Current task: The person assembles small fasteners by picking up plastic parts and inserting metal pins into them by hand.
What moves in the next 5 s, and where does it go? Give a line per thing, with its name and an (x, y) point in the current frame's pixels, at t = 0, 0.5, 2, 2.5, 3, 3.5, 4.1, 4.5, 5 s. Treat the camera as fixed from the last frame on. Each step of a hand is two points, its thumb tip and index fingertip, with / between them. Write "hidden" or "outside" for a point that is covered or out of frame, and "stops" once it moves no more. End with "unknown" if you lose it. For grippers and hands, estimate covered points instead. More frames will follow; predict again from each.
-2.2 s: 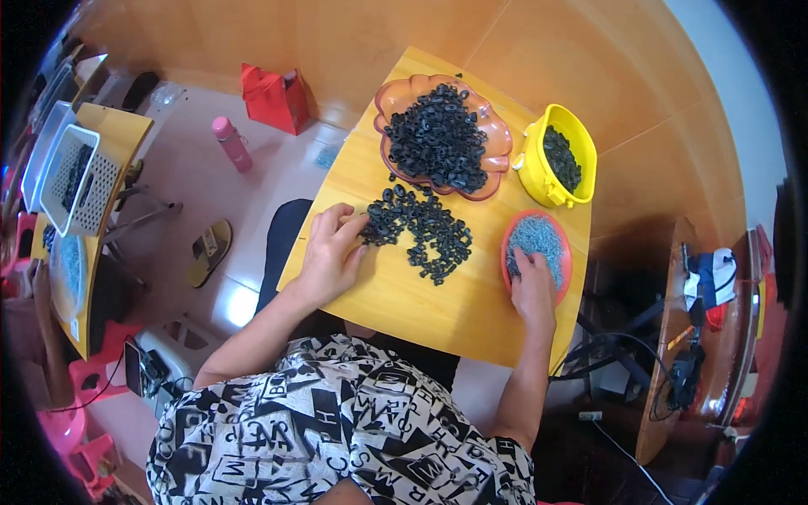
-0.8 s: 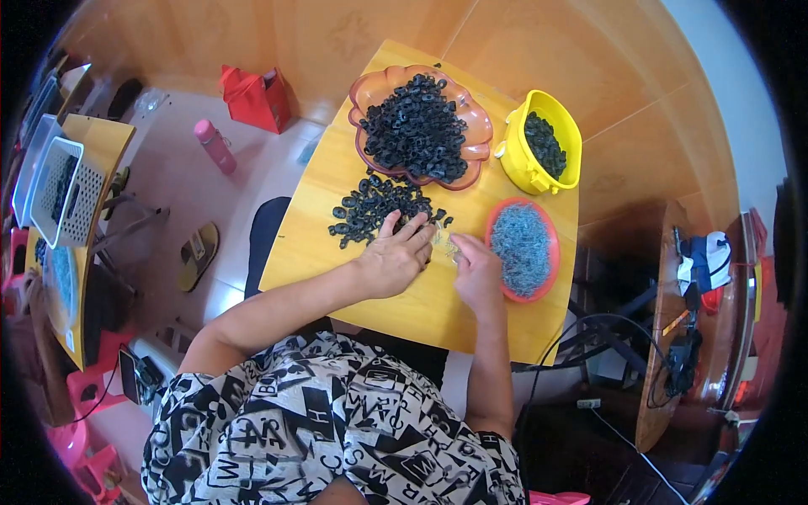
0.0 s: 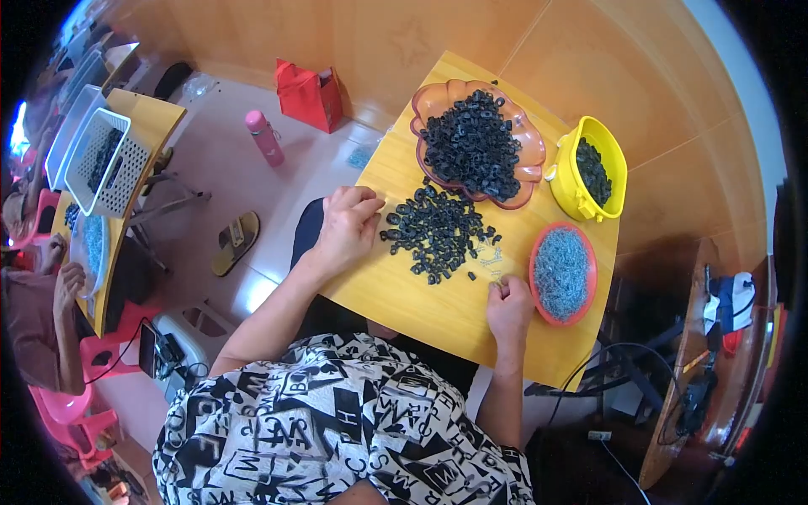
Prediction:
black plastic fastener body: hidden (391, 224) (412, 288) (404, 280) (407, 284) (408, 286) (409, 283) (411, 289) hidden
small black plastic insert: (471, 275) (471, 275) (471, 275) (467, 275) (416, 289) (414, 289) (414, 284) (415, 290) hidden
left hand: (374, 218)/(380, 205) (385, 235)/(392, 221) (406, 294)/(413, 281) (398, 285)/(406, 274) (404, 286)/(411, 280) (408, 288)/(414, 283) (410, 285)/(416, 283) (414, 290)/(417, 291) (410, 294)/(419, 267)
right hand: (494, 288)/(503, 285) (501, 292)/(505, 287) (419, 311)/(427, 285) (471, 282)/(472, 273) (423, 292)/(417, 284) (421, 293)/(423, 288) (422, 287)/(422, 285) (417, 294)/(418, 294) (469, 271)/(468, 268)

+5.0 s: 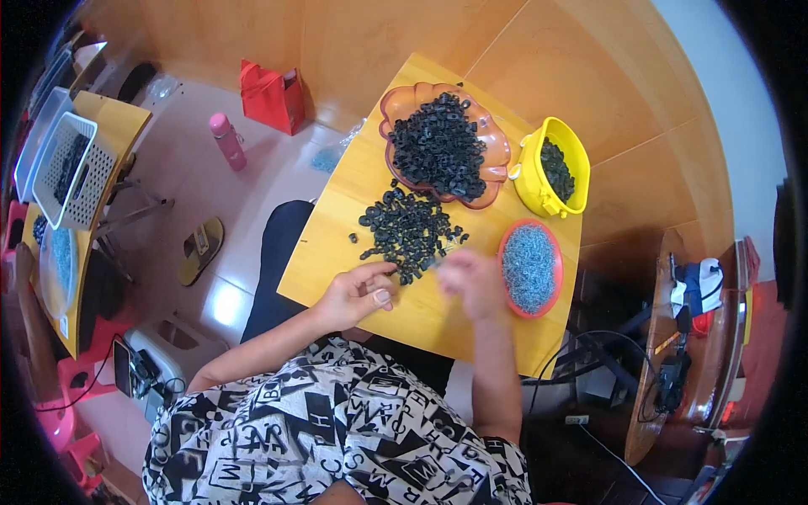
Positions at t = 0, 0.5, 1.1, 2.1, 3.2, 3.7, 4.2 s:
black plastic fastener body: hidden hidden (363, 217) (387, 291) (367, 295) (371, 289) (391, 289)
small black plastic insert: (353, 237) (353, 237) (353, 237) (353, 237) hidden hidden (402, 292)
left hand: (388, 296)/(395, 269) (368, 262)/(371, 250) (363, 224)/(364, 215) (386, 299)/(393, 289) (362, 301)/(371, 292) (366, 295)/(374, 286) (391, 293)/(396, 286)
right hand: (444, 271)/(443, 269) (522, 240)/(516, 241) (469, 280)/(473, 274) (403, 295)/(402, 290) (364, 240)/(359, 233) (375, 239)/(371, 233) (409, 296)/(408, 288)

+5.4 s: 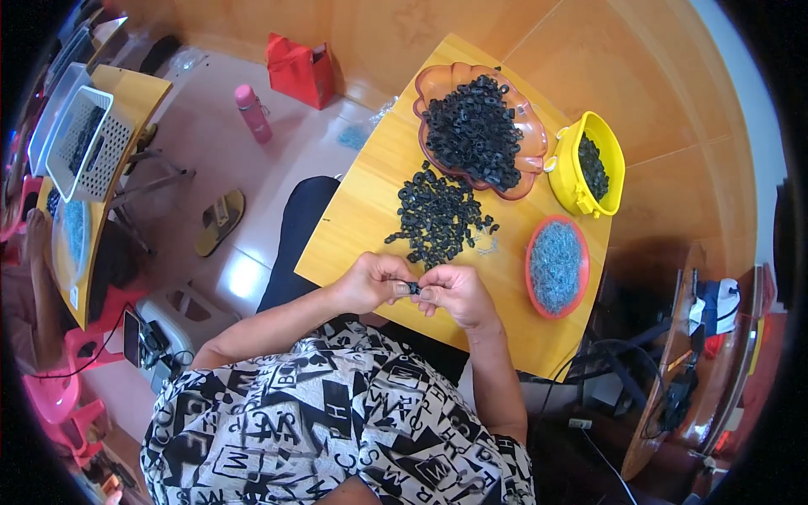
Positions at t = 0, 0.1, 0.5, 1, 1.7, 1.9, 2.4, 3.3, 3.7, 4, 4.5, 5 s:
black plastic fastener body: hidden hidden hidden hidden hidden hidden hidden (429, 252) (427, 262) (415, 263) (416, 268) (410, 276)
left hand: (412, 289)/(413, 290) (412, 289)/(414, 290) (417, 287)/(424, 277) (403, 299)/(411, 286) (310, 339)/(319, 336) (370, 301)/(380, 295) (369, 250)/(373, 246) (422, 252)/(430, 245) (420, 267)/(433, 260) (412, 261)/(420, 254) (408, 268)/(418, 259) (405, 277)/(415, 272)
right hand: (421, 292)/(420, 290) (418, 291)/(417, 291) (425, 287)/(422, 287) (619, 193)/(612, 193) (543, 234)/(545, 225) (543, 194)/(542, 181) (536, 190)/(536, 189) (456, 275)/(455, 264) (444, 278)/(442, 269) (442, 281)/(442, 270) (430, 278)/(431, 270) (413, 283)/(419, 277)

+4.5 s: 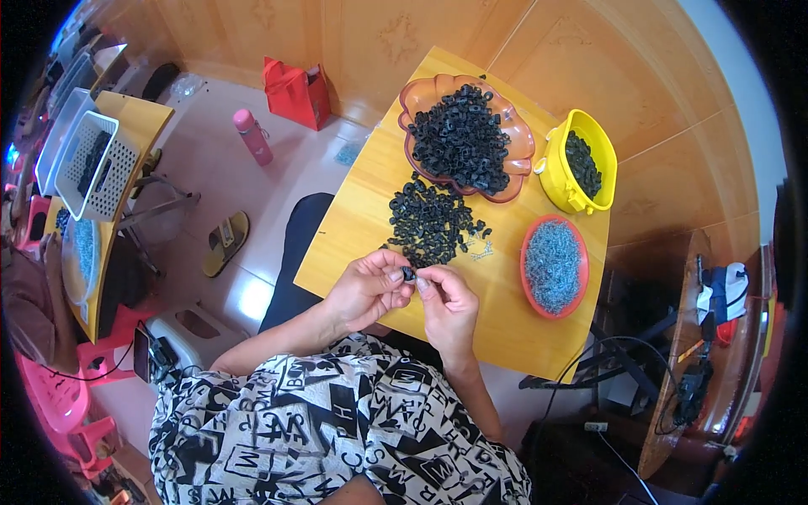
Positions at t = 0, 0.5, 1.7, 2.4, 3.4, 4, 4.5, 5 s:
black plastic fastener body: (408, 274) (404, 282) (388, 260) (394, 264) (401, 280) (415, 268) (593, 158) hidden
small black plastic insert: hidden hidden hidden (407, 263) (407, 281) (420, 270) hidden hidden
left hand: (400, 273)/(409, 265) (399, 283)/(408, 278) (378, 260)/(389, 252) (387, 265)/(398, 257) (396, 282)/(404, 278) (404, 282)/(411, 256) (396, 285)/(406, 263) (387, 293)/(399, 273)
right hand: (423, 282)/(422, 275) (408, 289)/(414, 283) (415, 271)/(412, 267) (415, 268)/(412, 260) (411, 282)/(408, 280) (427, 275)/(425, 269) (595, 161)/(602, 159) (529, 113)/(527, 113)

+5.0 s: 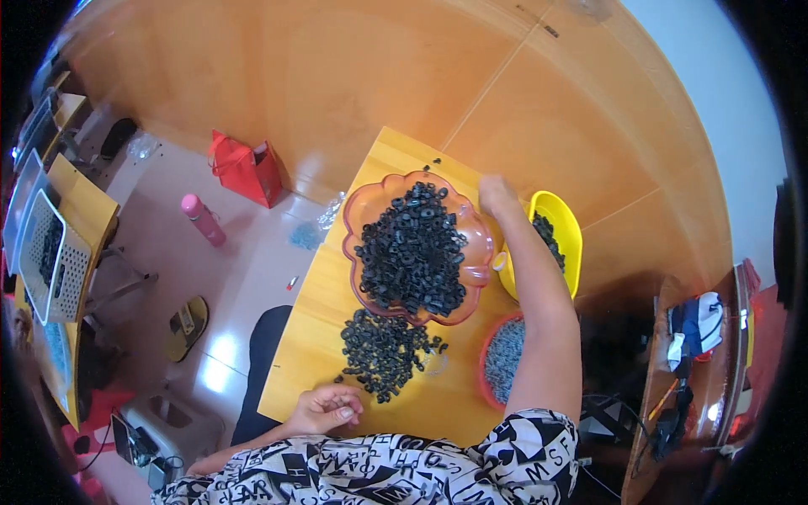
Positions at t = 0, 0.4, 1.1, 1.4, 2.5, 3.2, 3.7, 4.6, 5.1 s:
black plastic fastener body: hidden hidden hidden hidden (376, 384) (359, 392) (352, 394) (358, 396) (361, 395)
small black plastic insert: hidden hidden hidden hidden hidden hidden (442, 338) (370, 397) (366, 395)
left hand: (349, 413)/(358, 393) (355, 410)/(367, 390) (344, 408)/(358, 392) (344, 379)/(347, 367) (365, 384)/(371, 376) (351, 392)/(356, 388) (344, 394)/(350, 388) (352, 397)/(358, 392) (357, 398)/(363, 393)
right hand: (488, 193)/(485, 192) (488, 198)/(488, 195) (493, 217)/(489, 213) (492, 210)/(489, 206) (395, 394)/(395, 383) (372, 420)/(384, 393) (450, 327)/(446, 320) (378, 400)/(375, 392) (374, 398)/(372, 393)

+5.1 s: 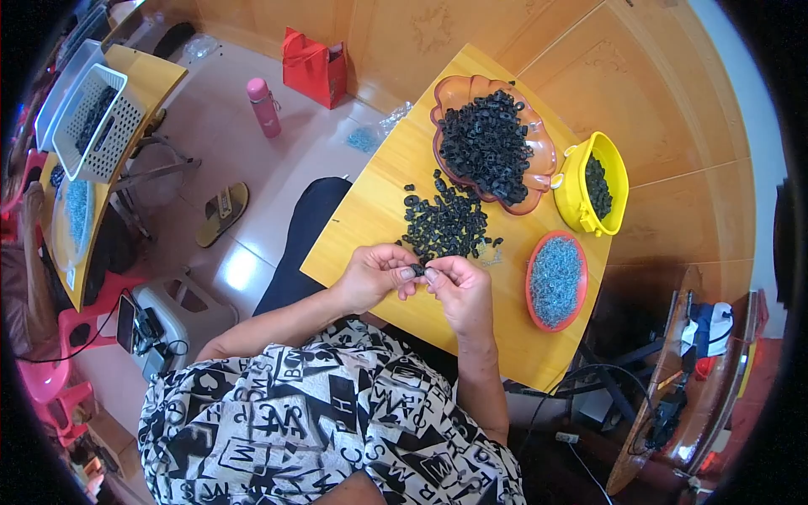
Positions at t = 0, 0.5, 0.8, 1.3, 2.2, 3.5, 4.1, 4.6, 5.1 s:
black plastic fastener body: (417, 269) (416, 274) (418, 278) (418, 290) hidden hidden hidden hidden hidden
small black plastic insert: (422, 270) (421, 277) (422, 281) (422, 291) hidden hidden hidden hidden hidden
left hand: (411, 272)/(418, 268) (414, 282)/(419, 274) (416, 283)/(421, 277) (419, 291)/(421, 291) (410, 291)/(419, 266) (439, 213)/(441, 207) (438, 219)/(435, 215) stops
right hand: (430, 274)/(428, 269) (427, 279)/(429, 278) (433, 281)/(432, 278) (424, 294)/(424, 289) (606, 200)/(610, 198) (571, 164)/(572, 161) (561, 126)/(565, 127) stops

